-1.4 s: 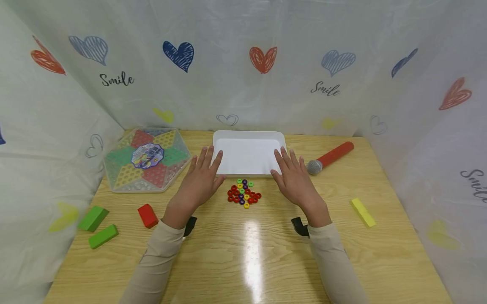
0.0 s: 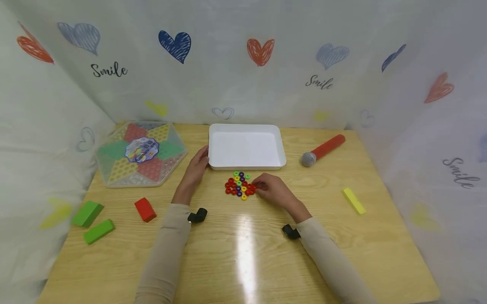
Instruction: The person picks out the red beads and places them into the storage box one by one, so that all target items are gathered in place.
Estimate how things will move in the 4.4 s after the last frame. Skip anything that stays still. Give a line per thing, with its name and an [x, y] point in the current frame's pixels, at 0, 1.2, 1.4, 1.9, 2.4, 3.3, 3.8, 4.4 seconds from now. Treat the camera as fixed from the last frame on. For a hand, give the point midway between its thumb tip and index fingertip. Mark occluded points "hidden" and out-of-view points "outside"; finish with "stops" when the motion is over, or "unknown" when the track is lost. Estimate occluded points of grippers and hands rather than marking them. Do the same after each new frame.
red bead: [255, 187] [224, 130] [222, 136] stops
red bead: [252, 192] [252, 192] [252, 192] [252, 192] [252, 192] [254, 187] [246, 145] [233, 132]
right hand: [251, 188] [221, 132] [220, 137] [222, 136] [243, 170] [250, 188] [243, 147] [231, 134]

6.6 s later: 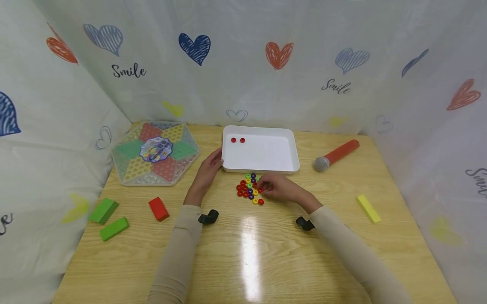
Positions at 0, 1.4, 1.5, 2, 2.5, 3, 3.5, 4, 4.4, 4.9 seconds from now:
red bead: [259, 190] [253, 138] [253, 137] [253, 138] stops
right hand: [257, 192] [250, 139] [250, 139] [250, 139] [251, 143] [251, 144] [255, 145] [254, 170] [254, 186] [253, 189]

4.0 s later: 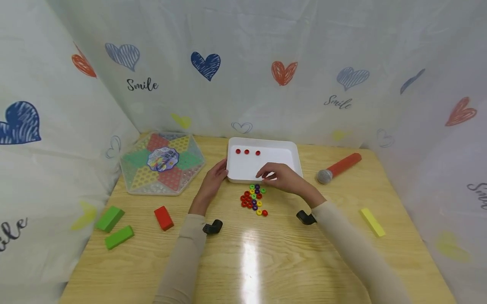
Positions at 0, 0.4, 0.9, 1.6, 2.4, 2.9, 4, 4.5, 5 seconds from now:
red bead: [259, 196] [259, 196] [259, 196] [260, 197] [273, 178] [277, 168] [272, 153] [270, 149] [267, 149]
right hand: [258, 180] [257, 196] [256, 199] [257, 200] [270, 180] [275, 169] [271, 154] [268, 150] [266, 150]

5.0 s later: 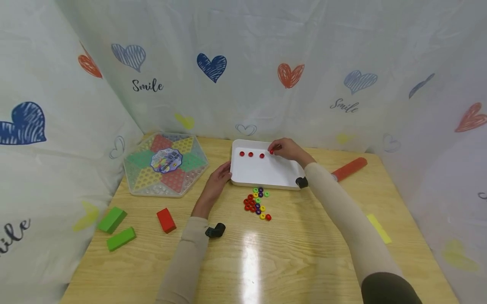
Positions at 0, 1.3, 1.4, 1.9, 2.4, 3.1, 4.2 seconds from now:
red bead: [268, 217] [268, 217] [268, 217] [268, 217] [268, 217] [268, 214] [272, 205]
right hand: [270, 153] [271, 154] [271, 155] [273, 173] [271, 201] [264, 216] [269, 206]

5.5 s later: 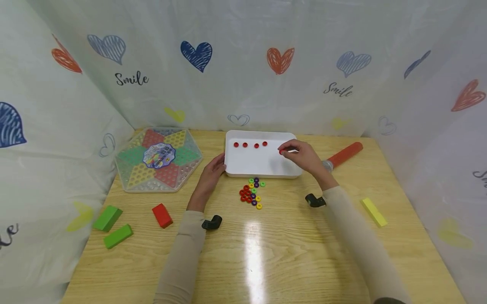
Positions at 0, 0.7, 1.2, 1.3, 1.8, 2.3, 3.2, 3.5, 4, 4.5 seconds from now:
red bead: [282, 152] [282, 141] [277, 136] [276, 136] [273, 142] stops
right hand: [279, 152] [279, 140] [275, 136] [274, 136] [271, 142] [271, 147] [260, 161] [247, 180] [237, 191] [236, 195]

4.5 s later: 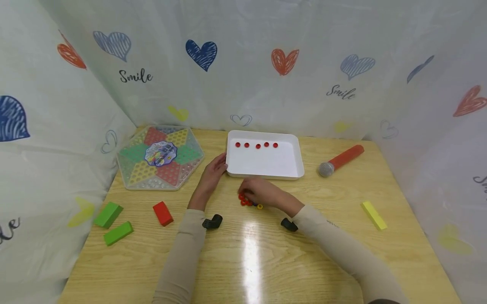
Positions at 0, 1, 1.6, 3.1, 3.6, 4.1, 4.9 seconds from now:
red bead: [244, 193] [251, 187] [270, 162] [283, 143] stops
right hand: [238, 195] [246, 190] [267, 163] [281, 144] [280, 146] [280, 145] [250, 171]

